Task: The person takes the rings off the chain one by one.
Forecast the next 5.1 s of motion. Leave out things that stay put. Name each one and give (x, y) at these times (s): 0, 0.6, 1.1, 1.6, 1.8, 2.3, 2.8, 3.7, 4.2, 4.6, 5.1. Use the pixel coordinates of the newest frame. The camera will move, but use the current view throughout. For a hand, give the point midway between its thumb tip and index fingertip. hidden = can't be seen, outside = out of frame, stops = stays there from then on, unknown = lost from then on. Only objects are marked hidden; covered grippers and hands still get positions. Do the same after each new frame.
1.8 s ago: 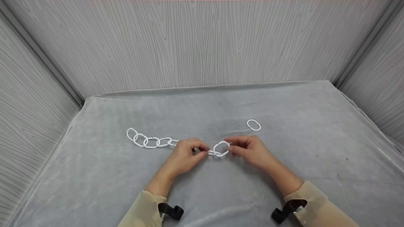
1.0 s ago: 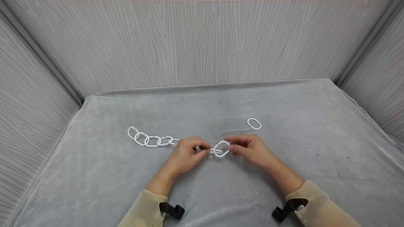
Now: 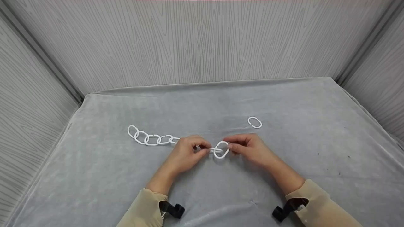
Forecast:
white plastic ring: (222, 149) (221, 151) (221, 151) (220, 152) (220, 152) (220, 154) (220, 153) (226, 143) (238, 134) (249, 130) (260, 129)
right hand: (223, 141) (222, 141) (222, 142) (222, 142) (221, 143) (221, 144) (221, 143) (228, 134) (241, 126) (251, 122) (261, 121)

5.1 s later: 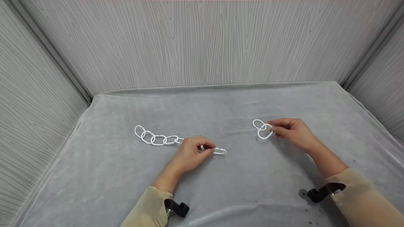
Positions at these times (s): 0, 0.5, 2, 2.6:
right hand: (266, 124) (268, 126) (256, 125) (234, 133)

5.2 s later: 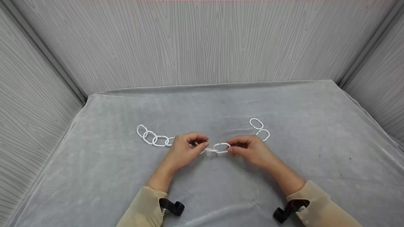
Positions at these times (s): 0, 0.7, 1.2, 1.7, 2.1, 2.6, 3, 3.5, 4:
right hand: (224, 144) (225, 143) (225, 143) (225, 143) (224, 143) (224, 142) (224, 142) (225, 138) (222, 136)

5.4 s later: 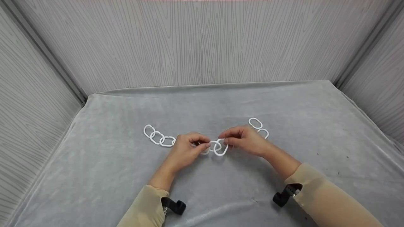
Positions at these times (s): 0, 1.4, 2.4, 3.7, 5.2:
white plastic ring: (221, 147) (222, 150) (222, 152) (232, 146) (274, 134)
right hand: (219, 137) (219, 140) (219, 141) (229, 135) (271, 123)

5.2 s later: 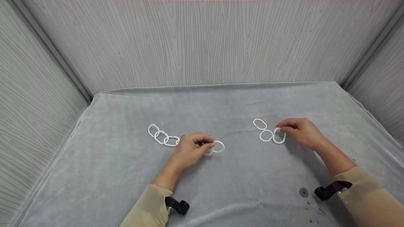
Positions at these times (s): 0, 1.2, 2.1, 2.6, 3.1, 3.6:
right hand: (276, 124) (273, 122) (227, 136) (220, 140) (217, 142) (218, 143)

